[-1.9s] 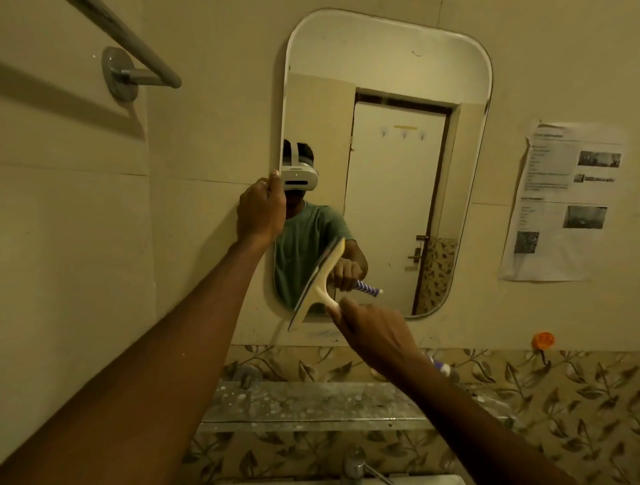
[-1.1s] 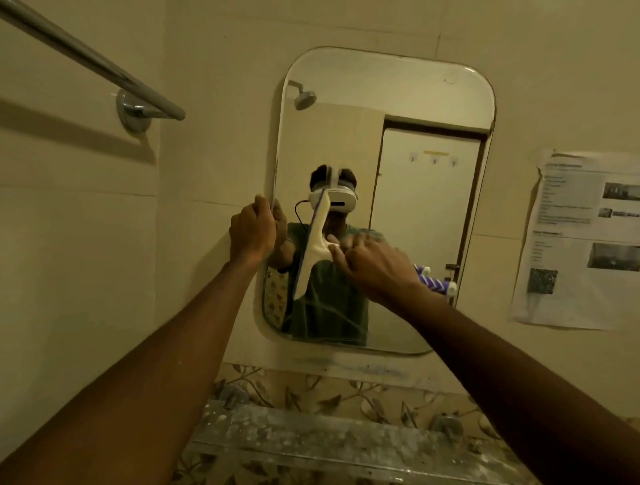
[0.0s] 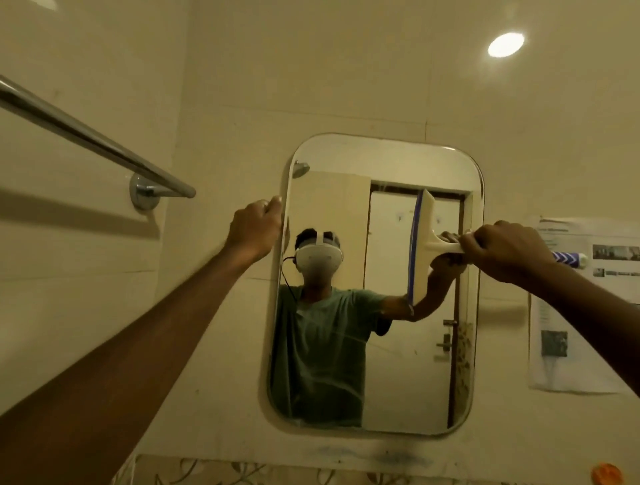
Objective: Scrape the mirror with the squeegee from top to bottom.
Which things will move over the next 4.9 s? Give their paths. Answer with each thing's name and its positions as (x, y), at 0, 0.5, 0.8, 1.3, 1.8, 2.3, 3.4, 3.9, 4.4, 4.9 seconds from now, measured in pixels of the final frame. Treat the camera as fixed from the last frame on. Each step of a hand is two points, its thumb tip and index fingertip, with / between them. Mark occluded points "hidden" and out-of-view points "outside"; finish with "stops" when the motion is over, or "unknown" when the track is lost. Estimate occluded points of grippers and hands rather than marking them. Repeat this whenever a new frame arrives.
white squeegee with blue striped handle: (458, 248) (350, 191) (462, 187) (395, 163) (449, 167) (466, 205) (461, 165) (441, 177) (385, 270) (353, 223)
left hand: (278, 191)/(282, 219) (272, 179)/(285, 210) (274, 183)/(286, 209) (268, 184)/(282, 213) (269, 189)/(278, 213) (278, 188)/(287, 215) (273, 184)/(283, 217) (272, 185)/(280, 213) (270, 186)/(279, 220) (255, 187)/(280, 209)
right hand: (459, 232)/(479, 259) (351, 182)/(368, 191) (470, 179)/(484, 199) (398, 158)/(413, 172) (446, 155)/(457, 196) (458, 208)/(451, 220) (457, 140)/(448, 172) (438, 159)/(429, 191) (379, 260)/(369, 287) (342, 217)/(339, 237)

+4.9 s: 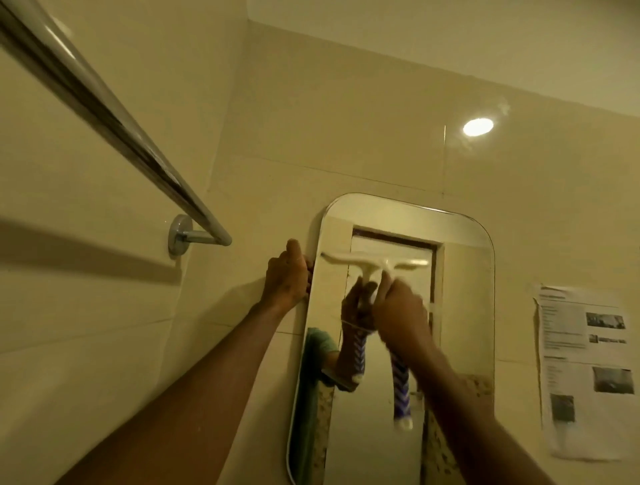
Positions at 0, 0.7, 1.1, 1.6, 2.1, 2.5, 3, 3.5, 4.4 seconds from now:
white squeegee with blue striped handle: (388, 282) (378, 335) (443, 299) (478, 257) (474, 265) (468, 337) (480, 357) (480, 352) (419, 329)
left hand: (293, 239)/(309, 261) (295, 241)/(307, 266) (311, 255)/(315, 285) (303, 266)/(308, 290) (300, 263)/(303, 287) (301, 263)/(304, 284) (303, 264)/(305, 286) stops
right hand: (378, 276)/(372, 294) (365, 344)/(365, 355) (441, 283)/(431, 312) (472, 234)/(463, 263) (473, 245)/(459, 271) (461, 320)/(455, 354) (476, 350)/(466, 379) (476, 343)/(466, 367) (415, 308)/(405, 340)

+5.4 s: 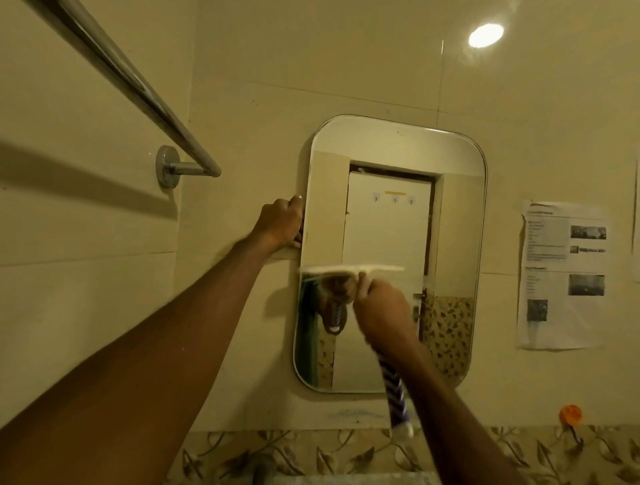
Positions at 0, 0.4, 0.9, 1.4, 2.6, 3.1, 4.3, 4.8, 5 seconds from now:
white squeegee with blue striped handle: (366, 286) (392, 303) (460, 316) (474, 306) (396, 318) (357, 304) (416, 357) (455, 354) (458, 366)
left hand: (298, 197)/(303, 217) (300, 210)/(303, 236) (301, 225)/(302, 245) (300, 231)/(303, 251) (291, 228)/(301, 257) (281, 222)/(299, 254) (299, 254)/(301, 272) stops
right hand: (360, 268)/(352, 298) (388, 293)/(379, 322) (456, 309)/(446, 338) (471, 300)/(458, 326) (395, 312)/(382, 340) (352, 297)/(343, 322) (413, 352)/(400, 381) (454, 347)/(441, 374) (457, 357)/(446, 389)

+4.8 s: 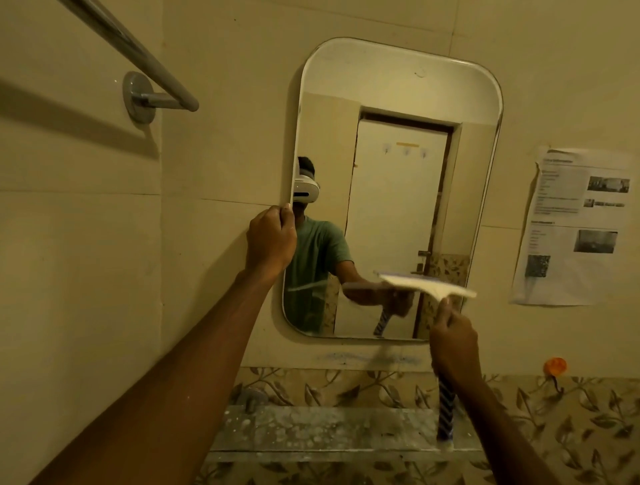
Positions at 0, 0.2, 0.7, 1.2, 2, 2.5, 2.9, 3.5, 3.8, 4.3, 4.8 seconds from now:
white squeegee with blue striped handle: (443, 305) (445, 317) (434, 319) (383, 310) (333, 317) (343, 314) (351, 321) (379, 335) (399, 329) (463, 350) (487, 389)
left hand: (284, 203)/(288, 218) (284, 202)/(289, 216) (283, 204)/(289, 220) (279, 204)/(287, 228) (280, 210)/(287, 235) (281, 209)/(289, 229) (282, 221)/(295, 236) (281, 227)/(286, 236) (284, 232)/(289, 240) (284, 245)/(289, 252) (332, 309)/(315, 293)
right hand: (443, 299)/(427, 324) (444, 309)/(430, 337) (436, 313)/(419, 340) (382, 306)/(366, 330) (326, 324)/(328, 343) (344, 317)/(349, 317) (352, 321)/(361, 332) (380, 328)/(389, 343) (405, 319)/(412, 339) (471, 343)/(478, 363) (498, 388)/(497, 410)

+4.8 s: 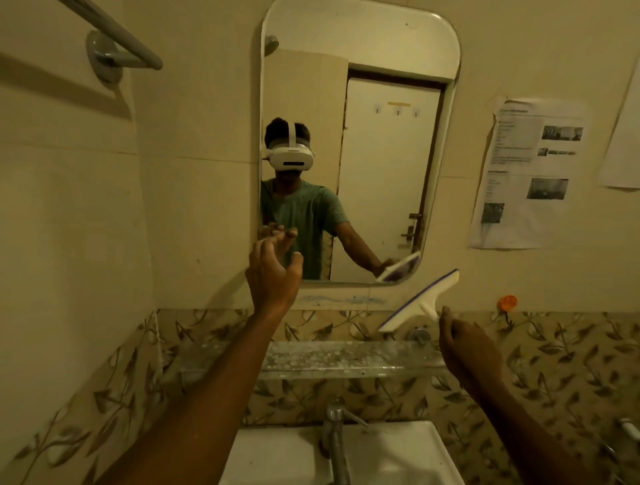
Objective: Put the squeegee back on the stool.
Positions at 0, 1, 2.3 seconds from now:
white squeegee with blue striped handle: (436, 317) outside outside
left hand: (298, 252)/(284, 239) outside outside
right hand: (443, 314)/(444, 334) outside outside

